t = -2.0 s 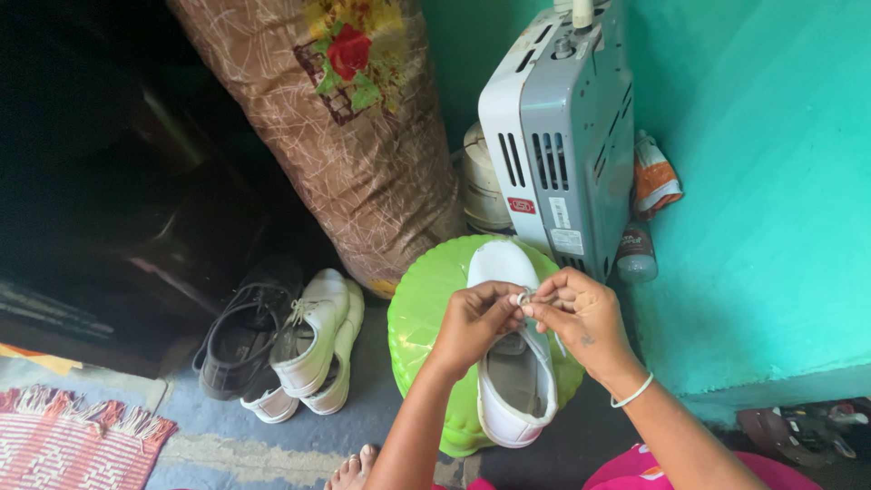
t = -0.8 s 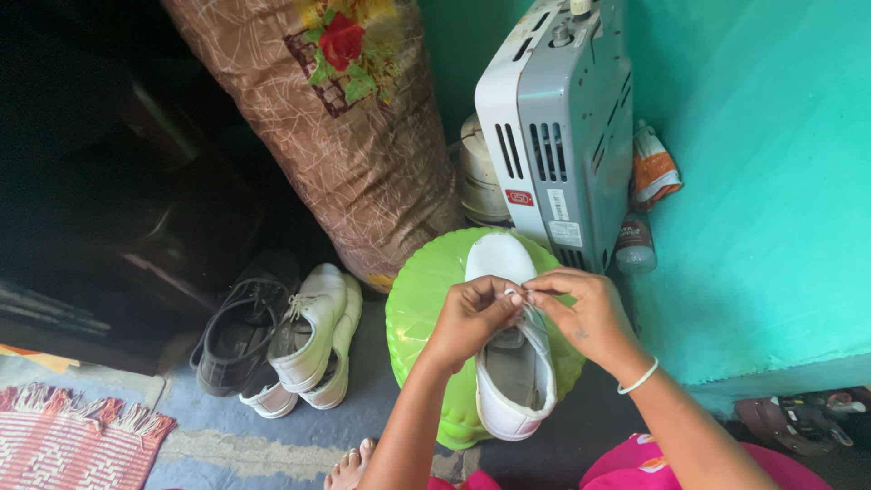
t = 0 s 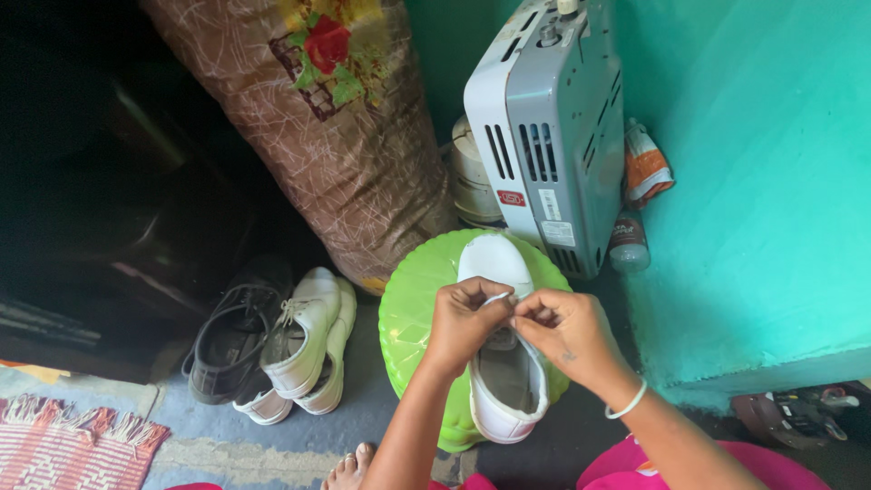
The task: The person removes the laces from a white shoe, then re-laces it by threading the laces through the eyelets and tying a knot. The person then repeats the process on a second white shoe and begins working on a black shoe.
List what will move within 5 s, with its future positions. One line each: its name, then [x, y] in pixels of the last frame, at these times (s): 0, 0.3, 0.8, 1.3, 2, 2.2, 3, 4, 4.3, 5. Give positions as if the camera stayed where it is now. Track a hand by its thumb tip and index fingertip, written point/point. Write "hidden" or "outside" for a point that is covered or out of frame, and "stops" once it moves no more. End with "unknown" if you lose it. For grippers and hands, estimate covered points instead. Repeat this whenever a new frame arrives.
left hand: [509, 300]/[511, 297] [512, 311]/[513, 302] [510, 313]/[513, 303] [498, 308]/[493, 302] [463, 336]/[457, 323] [474, 316]/[470, 310] [461, 308]/[457, 305] [466, 282]/[479, 292] [458, 282]/[469, 294] [484, 291]/[492, 295]
right hand: [518, 321]/[520, 318] [528, 313]/[507, 284] [528, 302]/[504, 289] [538, 300]/[530, 292] [558, 300]/[554, 293] [545, 294]/[539, 292] [549, 291]/[548, 291] [558, 272]/[552, 282] [563, 272]/[556, 281] [542, 274]/[544, 288]

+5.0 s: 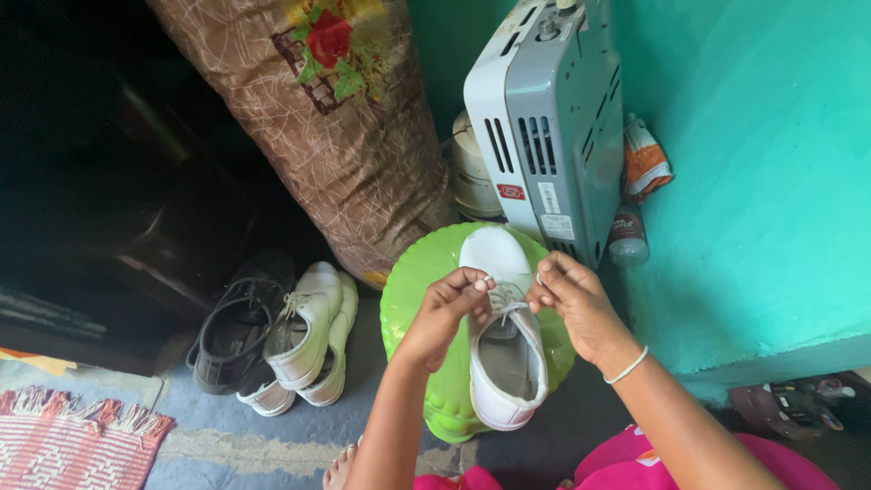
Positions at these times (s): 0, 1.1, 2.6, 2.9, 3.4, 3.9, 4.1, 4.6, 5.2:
left hand: [485, 284]/[492, 289] [527, 303]/[529, 295] [506, 293]/[508, 286] [515, 296]/[512, 282] [515, 306]/[498, 311] [514, 330]/[497, 335] [520, 333]/[500, 342] [527, 336]/[511, 344] [540, 309]/[534, 292]
right hand: [542, 268]/[544, 281] [534, 302]/[521, 281] [520, 294]/[503, 272] [526, 292]/[508, 282] [538, 292]/[530, 286] [540, 282]/[534, 278] [539, 276]/[531, 270] [532, 271]/[529, 268] [547, 298]/[543, 291]

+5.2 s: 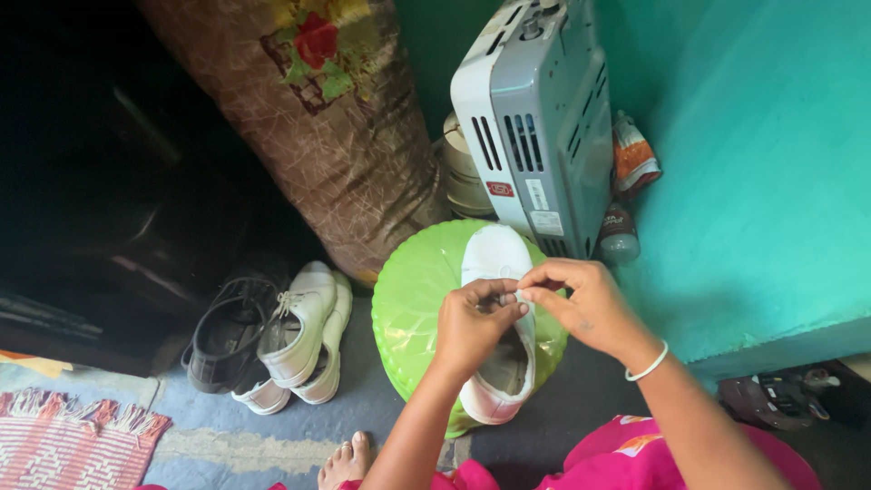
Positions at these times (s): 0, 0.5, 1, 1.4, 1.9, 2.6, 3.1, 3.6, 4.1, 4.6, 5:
left hand: [522, 305]/[517, 289] [516, 307]/[509, 300] [505, 300]/[503, 297] [505, 301]/[500, 298] [514, 315]/[504, 304] [498, 313]/[498, 304] [496, 313]/[493, 304] [492, 313]/[492, 311] [494, 307]/[498, 297] [495, 301]/[502, 292] [508, 303]/[499, 292]
right hand: [528, 294]/[525, 288] [529, 294]/[501, 276] [522, 297]/[521, 296] [520, 310]/[521, 309] [524, 321]/[516, 292] [509, 329]/[510, 309] [504, 319]/[507, 305] [503, 315]/[508, 306] [507, 317]/[508, 303] [521, 297]/[512, 287] [516, 310]/[505, 306]

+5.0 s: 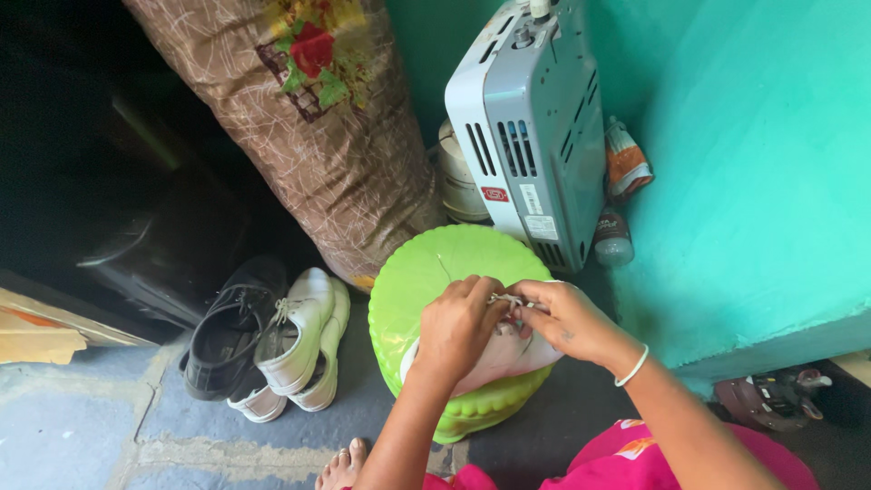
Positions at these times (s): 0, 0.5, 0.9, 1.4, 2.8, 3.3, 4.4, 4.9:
left hand: [504, 305]/[496, 294] [497, 313]/[480, 320] [507, 338]/[493, 344] [505, 307]/[506, 307] [495, 311]/[492, 308] [498, 303]/[497, 293] [488, 313]/[484, 310] [485, 314]/[479, 306]
right hand: [513, 313]/[502, 308] [517, 296]/[518, 296] [511, 291]/[513, 293] [524, 302]/[524, 300] [513, 302]/[515, 296] [511, 293]/[507, 302] [516, 315]/[509, 306] [497, 318]/[488, 305]

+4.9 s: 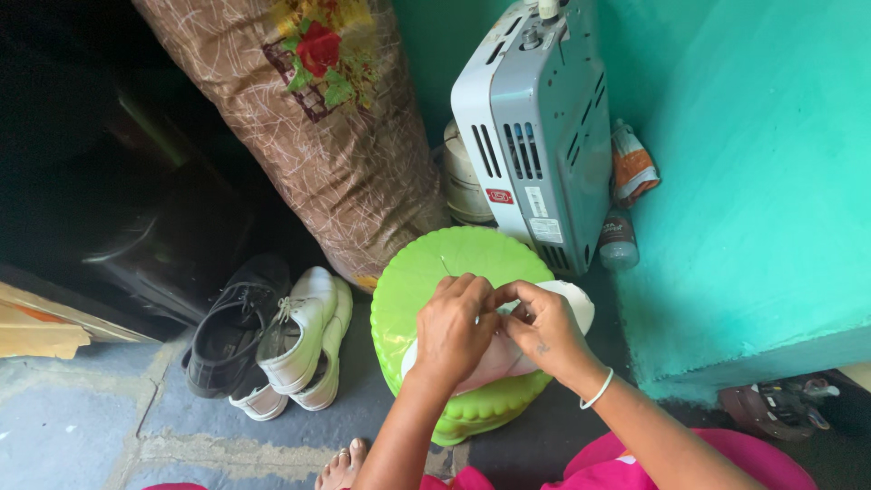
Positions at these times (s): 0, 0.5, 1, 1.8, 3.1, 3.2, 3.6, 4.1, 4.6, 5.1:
white sneaker: [497, 340] [499, 341] [500, 341] [494, 337] [505, 333] [503, 332] [502, 335] [505, 338] [514, 338] [511, 337]
white sneaker: [297, 329] [297, 329] [297, 329] [297, 329] [297, 329] [297, 329] [300, 331] [308, 295] [441, 301] [446, 306]
left hand: [490, 315]/[483, 307] [497, 313]/[507, 306] [502, 310]/[494, 305] [486, 317]/[486, 312] [416, 293]/[411, 286] [360, 290]/[349, 285] [334, 332]/[307, 314] [345, 296]/[347, 265] [459, 325]/[463, 307] [448, 290]/[447, 285]
right hand: [501, 319]/[492, 306] [513, 306]/[500, 302] [522, 302]/[518, 297] [509, 288]/[506, 274] [496, 309]/[496, 274] [486, 333]/[481, 292] [502, 335]/[482, 301] [502, 339]/[485, 302] [515, 340]/[500, 298] [519, 325]/[505, 284]

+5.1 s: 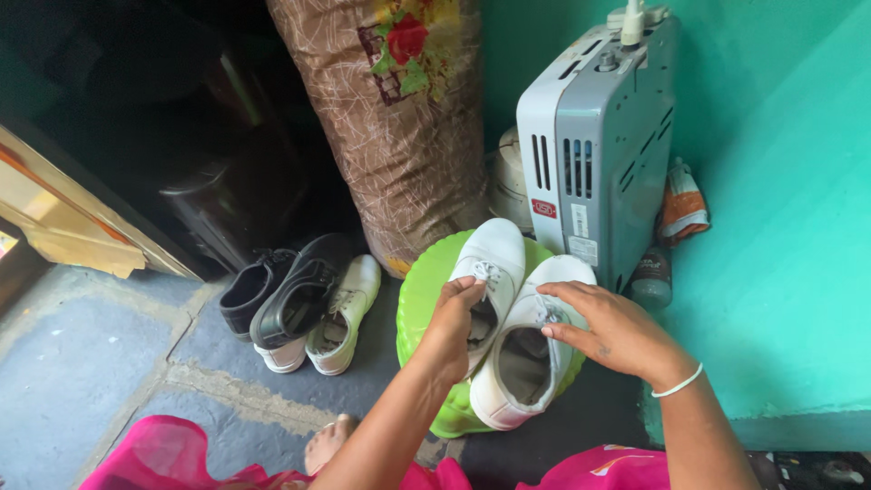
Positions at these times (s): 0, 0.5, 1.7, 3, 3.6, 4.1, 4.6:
white sneaker: [478, 298] [481, 289] [462, 282] [465, 284] [458, 283] [461, 282] [464, 287]
left hand: [481, 284]/[480, 280] [484, 277]/[471, 277] [450, 259]/[473, 243] [473, 296]/[467, 294] [474, 301]/[465, 302] [466, 289]/[461, 286] [472, 286]/[466, 287]
right hand: [546, 332]/[540, 290] [556, 340]/[555, 299] [497, 300]/[480, 272] [477, 266]/[485, 269] [477, 256]/[483, 258] [509, 248]/[496, 256] [515, 247]/[508, 254]

